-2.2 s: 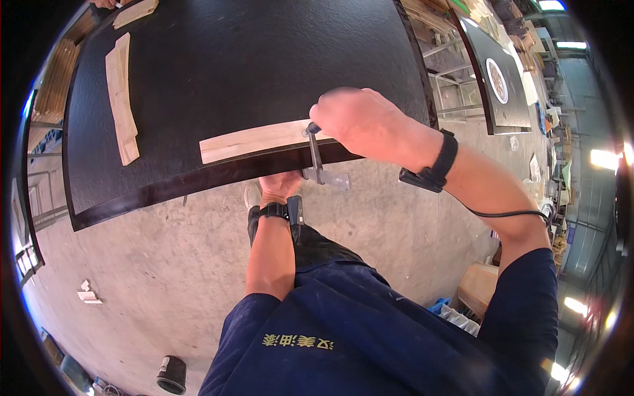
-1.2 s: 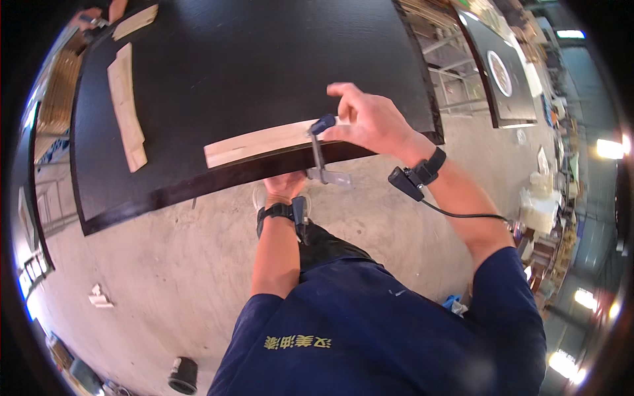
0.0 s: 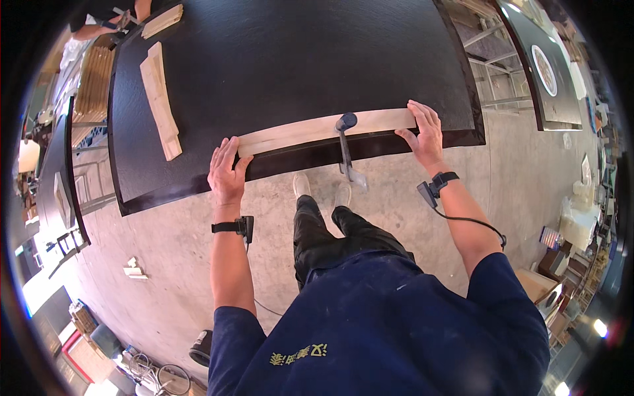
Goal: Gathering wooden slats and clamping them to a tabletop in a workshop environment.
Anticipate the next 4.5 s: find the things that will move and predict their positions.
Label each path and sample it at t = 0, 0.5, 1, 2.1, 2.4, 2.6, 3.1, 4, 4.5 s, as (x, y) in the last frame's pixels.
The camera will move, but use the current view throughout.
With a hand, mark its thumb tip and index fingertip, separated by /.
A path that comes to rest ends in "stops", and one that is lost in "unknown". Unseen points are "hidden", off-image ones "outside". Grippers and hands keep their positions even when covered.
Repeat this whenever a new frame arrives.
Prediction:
metal bar clamp with blue handle: (346, 151) (346, 151) (346, 151) (346, 151) (346, 151) (346, 151) (341, 150) (341, 148) (329, 146)
left hand: (249, 155)/(236, 139) (246, 158)/(231, 137) (243, 158)/(227, 136) (277, 174)/(253, 154) (314, 169)/(303, 142) (314, 170)/(308, 142) (323, 163)/(321, 163) (325, 136)/(330, 143) (323, 142)/(320, 140)
right hand: (396, 130)/(409, 105) (395, 131)/(410, 105) (402, 139)/(419, 115) (388, 147)/(404, 123) (389, 151)/(405, 129) (391, 150)/(403, 127) (344, 128)/(335, 110) (326, 121)/(355, 112) (360, 167)/(352, 144)

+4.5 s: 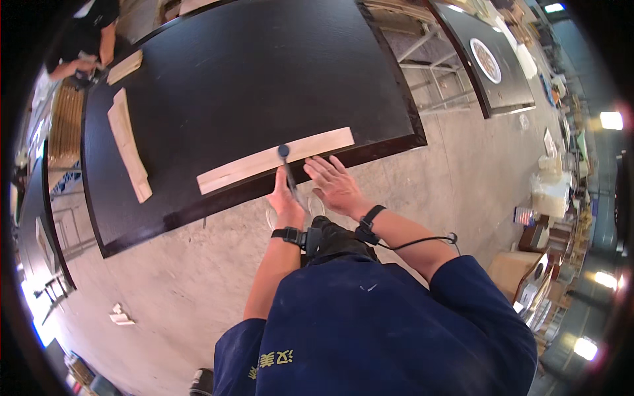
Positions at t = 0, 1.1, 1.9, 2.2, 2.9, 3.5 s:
metal bar clamp with blue handle: (288, 173) (293, 172) (301, 170) (295, 164) (279, 176) (279, 176)
left hand: (283, 170)/(280, 168) (283, 167)/(282, 164) (292, 160)/(286, 161) (285, 160)/(279, 155) (231, 184)/(231, 187) (229, 182)/(231, 185)
right hand: (318, 188)/(309, 168) (297, 160)/(282, 145) (295, 148)/(297, 136) (292, 149)/(291, 136) (346, 180)/(336, 158) (395, 158)/(399, 133)

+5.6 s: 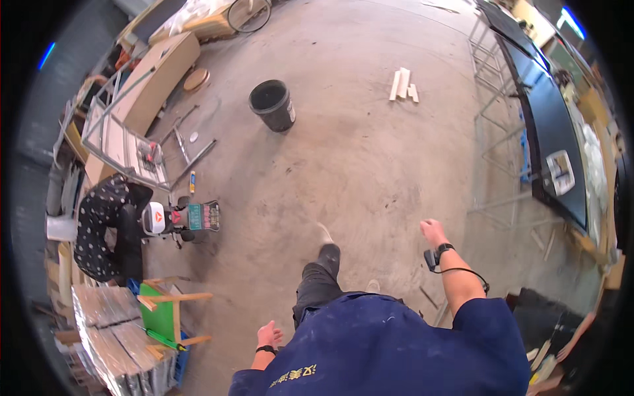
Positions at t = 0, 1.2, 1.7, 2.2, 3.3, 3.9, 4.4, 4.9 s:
black plastic bucket: (272, 105) (272, 105) (270, 110) (261, 150) (269, 390) outside outside outside
left hand: (271, 318)/(274, 322) (360, 236)/(365, 247) (426, 208)/(437, 207) (440, 247)/(445, 236) (373, 283)/(378, 283) (269, 351)/(270, 344) (230, 375)/(222, 363) (255, 341)/(253, 336)
right hand: (422, 226)/(423, 229) (296, 115)/(303, 122) (289, 103)/(292, 104) (274, 129)/(280, 132) (250, 378)/(250, 375) outside outside outside

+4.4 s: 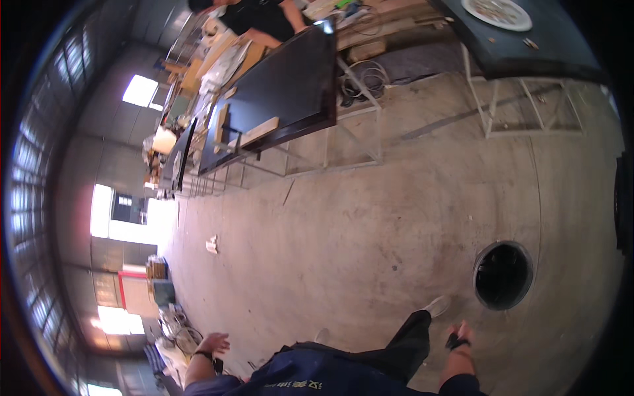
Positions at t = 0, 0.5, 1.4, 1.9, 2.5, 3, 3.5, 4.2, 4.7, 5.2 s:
pair of long wooden slats: (220, 127) (220, 127) (220, 127) (220, 127) (220, 127) (229, 120) (255, 91) (263, 90) stops
left hand: (228, 335)/(230, 340) (270, 326)/(272, 328) (247, 305)/(251, 306) (225, 261)/(231, 261) (229, 250)/(235, 250) (229, 243)/(234, 241) (228, 232)/(231, 233) (216, 266)/(221, 268) (202, 264)/(207, 269) (206, 255)/(209, 260)
right hand: (466, 319)/(460, 324) (479, 282)/(476, 287) (314, 211)/(317, 212) (225, 192)/(231, 190) (231, 142)/(234, 128) (236, 136)/(244, 129) (256, 108)/(259, 98) (200, 211)/(203, 209) (188, 221)/(191, 220) (199, 219)/(201, 217)

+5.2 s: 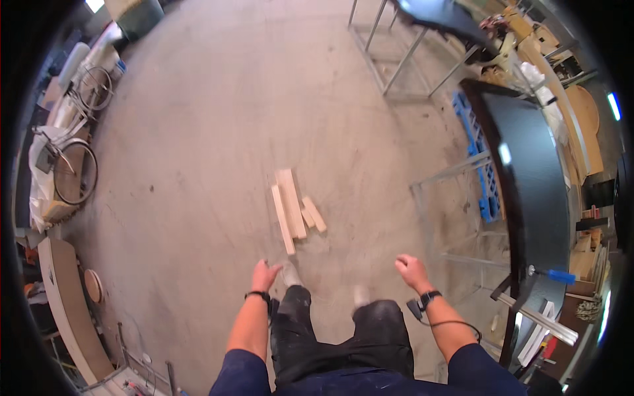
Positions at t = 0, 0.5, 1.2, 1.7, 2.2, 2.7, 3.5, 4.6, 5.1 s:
bundle of assorted wooden slats: (294, 209) (294, 209) (294, 208) (305, 241) (351, 322) outside outside outside outside
left hand: (282, 265)/(267, 260) (292, 230)/(272, 225) (291, 214)/(287, 221) (306, 245)/(308, 250) (346, 329)/(340, 331) outside outside outside outside
right hand: (398, 262)/(399, 257) (320, 226)/(327, 210) (297, 225)/(309, 214) (306, 252)/(309, 252) (348, 344)/(340, 337) outside outside outside outside

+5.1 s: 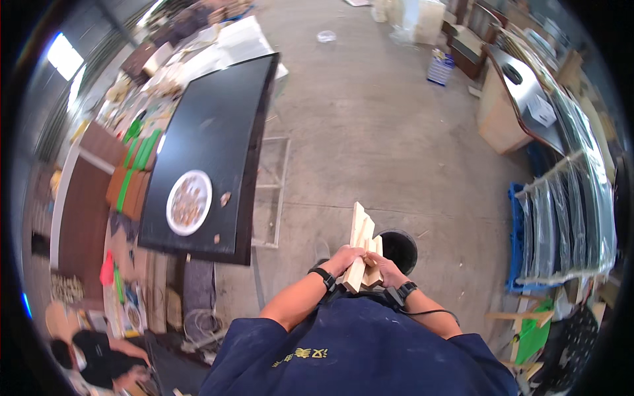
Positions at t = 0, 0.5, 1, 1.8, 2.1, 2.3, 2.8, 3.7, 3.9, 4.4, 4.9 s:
bundle of assorted wooden slats: (363, 247) (361, 226) (373, 171) (362, 121) (362, 121) (362, 121) (362, 121) hidden hidden hidden hidden
round white plate of small wood pieces: (189, 202) (189, 202) (189, 202) (189, 202) (189, 202) (189, 202) (191, 205) (177, 183) stops
left hand: (364, 252)/(366, 255) (355, 203)/(358, 210) (368, 140)/(370, 148) (258, 188)/(258, 194) (232, 199)/(225, 207) (222, 212)/(211, 214) (216, 216)/(214, 217) (203, 175)/(193, 194) (212, 191)/(206, 206) (287, 285)/(287, 294) (370, 314)/(371, 316)
right hand: (368, 252)/(359, 258) (360, 206)/(352, 211) (371, 141)/(368, 149) (389, 142)/(391, 145) (366, 118)/(369, 123) (341, 107)/(342, 111) (296, 111)/(296, 112) (274, 110)/(273, 114) (270, 121)/(270, 124) (270, 179)/(269, 182) (268, 255)/(267, 261)

